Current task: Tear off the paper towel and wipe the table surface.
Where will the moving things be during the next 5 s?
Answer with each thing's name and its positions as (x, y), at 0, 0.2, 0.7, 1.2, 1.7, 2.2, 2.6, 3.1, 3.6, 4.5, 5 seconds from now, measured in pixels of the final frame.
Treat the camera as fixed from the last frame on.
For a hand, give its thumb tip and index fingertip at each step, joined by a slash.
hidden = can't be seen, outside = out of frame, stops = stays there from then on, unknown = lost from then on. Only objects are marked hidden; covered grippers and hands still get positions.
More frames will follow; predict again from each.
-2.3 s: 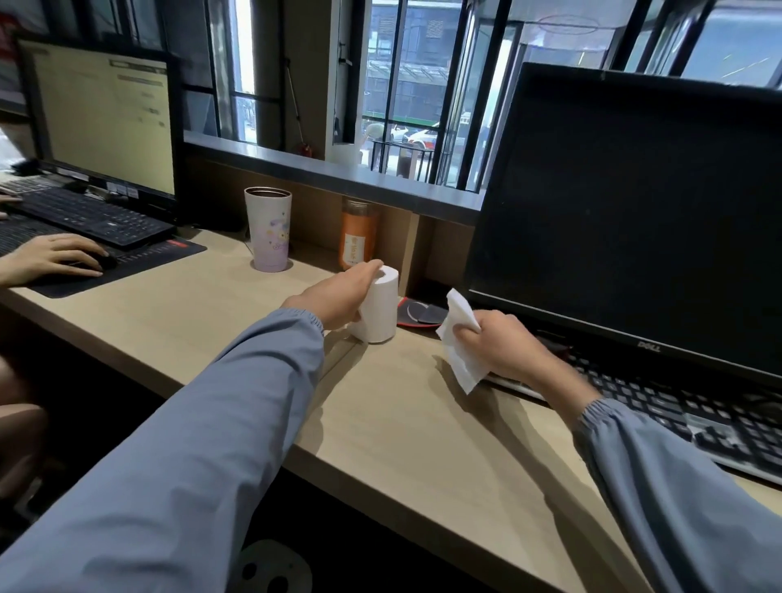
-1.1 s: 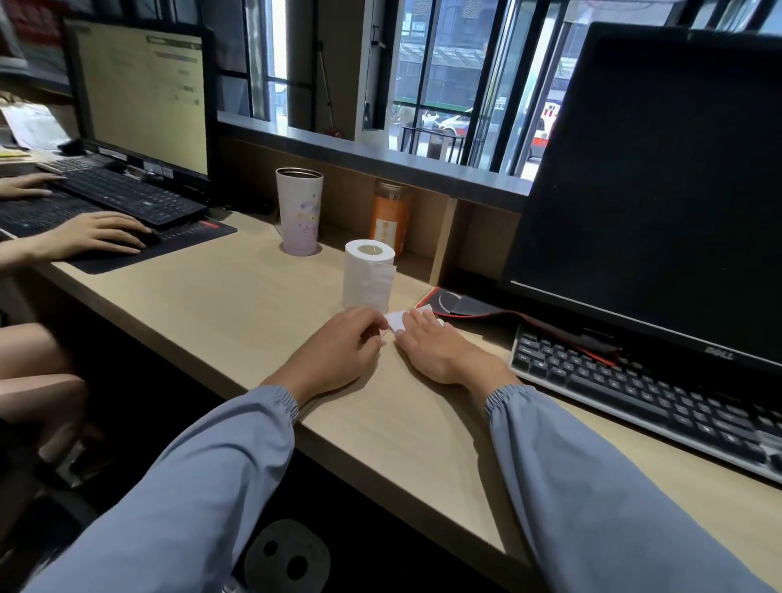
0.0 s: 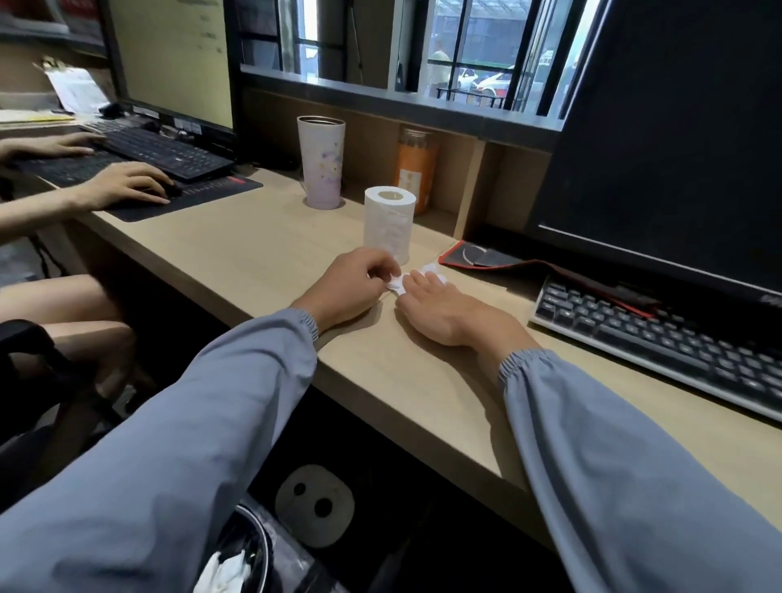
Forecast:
white paper towel sheet: (415, 280) (397, 299) (373, 317) (352, 348) (341, 360) (392, 349) (416, 322) (428, 311) (436, 305) (440, 300) (452, 289)
left hand: (377, 282)/(397, 278) (378, 280)/(397, 277) (379, 278)/(398, 280) (384, 273)/(399, 281) (384, 275)/(398, 284) (395, 293)/(405, 296) (398, 291)/(407, 294) (399, 291)/(410, 293) stops
right hand: (406, 293)/(407, 279) (388, 320)/(389, 291) (359, 341)/(365, 302) (330, 431)/(338, 331) (330, 437)/(324, 339) (360, 368)/(392, 329) (387, 334)/(407, 308) (394, 320)/(416, 295) (395, 312)/(417, 289) (416, 314)/(432, 291) (430, 299)/(447, 282)

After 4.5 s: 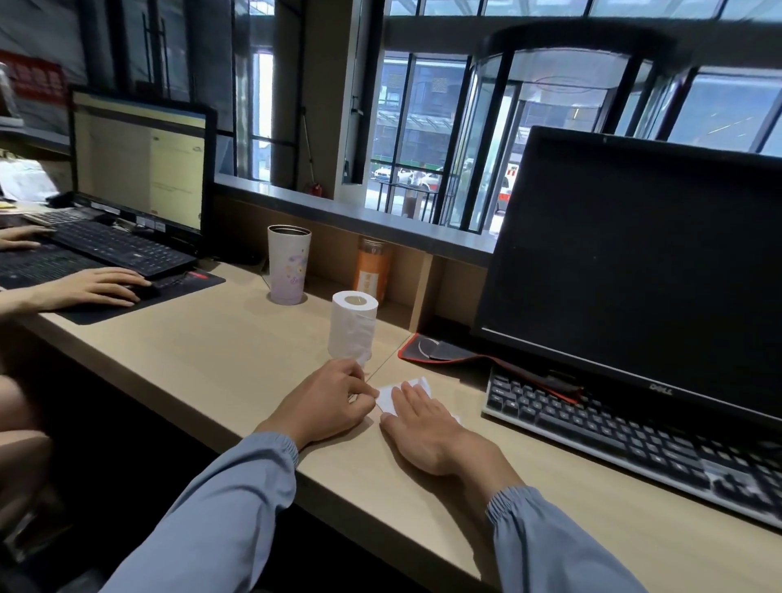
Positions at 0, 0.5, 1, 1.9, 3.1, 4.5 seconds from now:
white paper towel sheet: (404, 396) (413, 384) (429, 385) (454, 388) (456, 391) (429, 399)
right hand: (384, 413)/(396, 387) (395, 396)/(408, 377) (398, 391)/(423, 376) (403, 387)/(449, 381) (408, 379)/(458, 382) (392, 412)/(422, 391)

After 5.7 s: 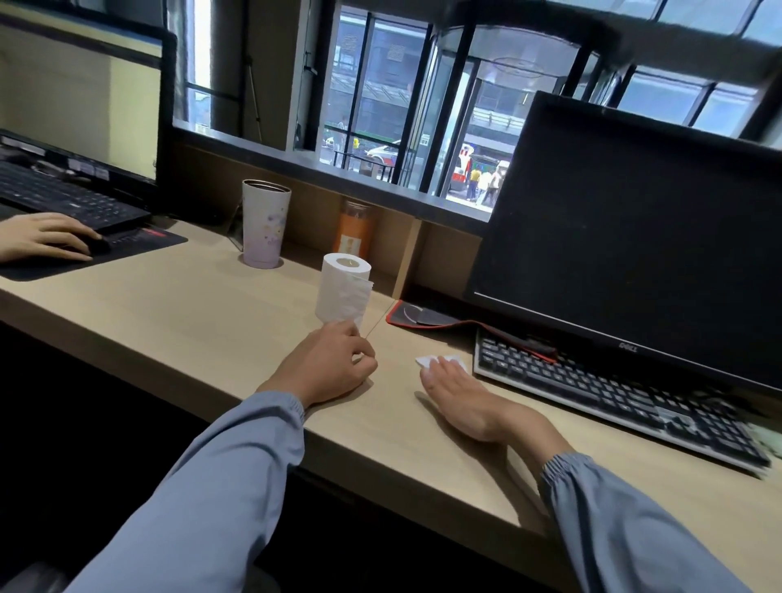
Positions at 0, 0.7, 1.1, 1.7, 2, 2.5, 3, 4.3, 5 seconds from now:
white paper towel sheet: (440, 366) (451, 379) (446, 383) (417, 392) (395, 414) (380, 423) (394, 430) (452, 420) (434, 431)
right hand: (426, 380)/(433, 359) (417, 384)/(438, 380) (411, 389)/(435, 372) (382, 418)/(402, 384) (361, 465)/(378, 405) (333, 503)/(360, 408) (346, 519)/(374, 412) (428, 443)/(443, 405) (385, 522)/(408, 416)

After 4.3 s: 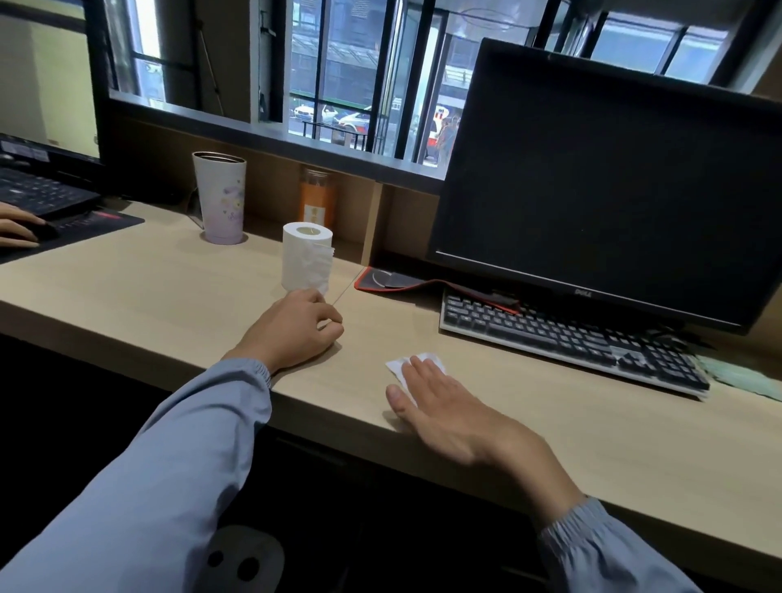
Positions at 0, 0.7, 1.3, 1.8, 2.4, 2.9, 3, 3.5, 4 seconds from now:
white paper towel sheet: (414, 372) (395, 381) (411, 402) (410, 411) (478, 422) (467, 370) (470, 370) (475, 362) (449, 342)
left hand: (338, 318)/(341, 319) (348, 326)/(342, 324) (350, 333)/(340, 327) (354, 333)/(340, 332) (425, 357)/(422, 344) (421, 361)/(422, 351) (421, 362)/(423, 352) (424, 365)/(423, 352) (419, 362)/(422, 349)
right hand: (390, 393)/(408, 359) (350, 465)/(371, 371) (380, 500)/(388, 391) (397, 508)/(384, 402) (457, 472)/(450, 406) (447, 390)/(451, 359) (447, 395)/(453, 361) (454, 389)/(459, 356) (435, 357)/(440, 334)

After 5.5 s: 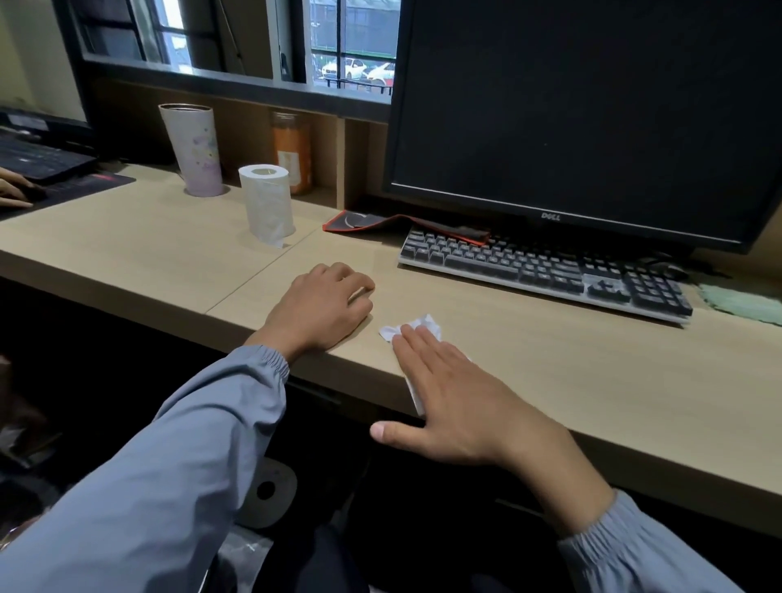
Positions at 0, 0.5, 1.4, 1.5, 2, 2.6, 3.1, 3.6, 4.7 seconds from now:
white paper towel sheet: (412, 336) (394, 339) (467, 316) (472, 301) (471, 286) (472, 287) (504, 303) (504, 335) (544, 400)
left hand: (365, 294)/(371, 283) (364, 298)/(370, 285) (431, 299)/(434, 294) (432, 300)/(435, 294) (432, 304)/(434, 295) (430, 304)/(433, 294) (432, 303)/(433, 296) (436, 307)/(432, 297) (439, 308)/(432, 298)
right hand: (371, 425)/(394, 325) (370, 432)/(371, 332) (438, 337)/(451, 309) (445, 313)/(456, 294) (445, 298)/(463, 279) (454, 296)/(473, 281) (471, 319)/(488, 298) (470, 369)/(489, 326) (552, 468)/(530, 388)

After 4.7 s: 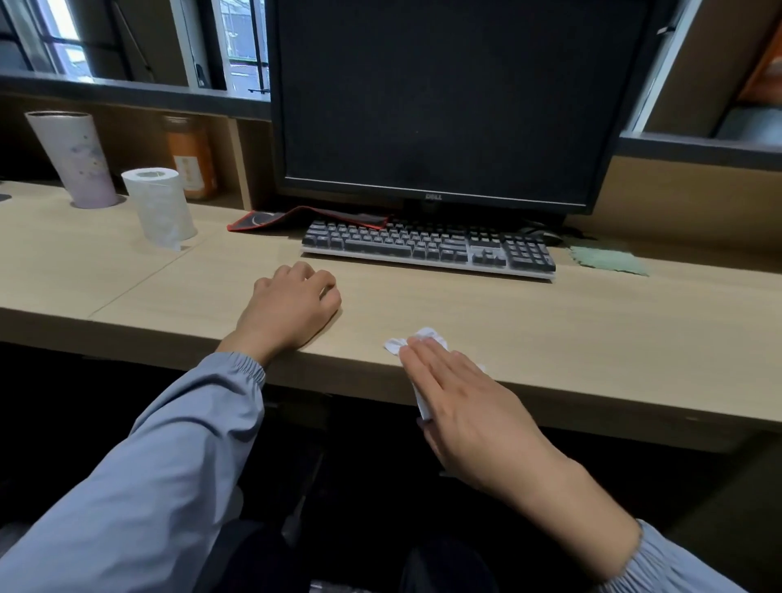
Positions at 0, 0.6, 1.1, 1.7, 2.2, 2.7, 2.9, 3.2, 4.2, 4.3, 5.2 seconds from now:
white paper towel sheet: (418, 350) (428, 334) (430, 323) (446, 330) (443, 297) (430, 275) (455, 276) (426, 275) (482, 323) (483, 335) (513, 361)
left hand: (333, 287)/(331, 280) (395, 290)/(396, 286) (394, 292)/(397, 287) (397, 293)/(396, 288) (398, 294)/(395, 288) (399, 294)/(396, 287) (400, 295)/(396, 290) (398, 293)/(396, 287) (398, 294)/(395, 289) (399, 295)/(395, 290) (405, 298)/(397, 295)
right hand: (428, 406)/(407, 342) (403, 369)/(412, 322) (402, 361)/(415, 309) (416, 371)/(432, 320) (416, 320)/(431, 292) (421, 290)/(431, 271) (438, 287)/(451, 271) (415, 286)/(420, 269) (465, 359)/(470, 313) (461, 383)/(469, 322) (522, 399)/(493, 344)

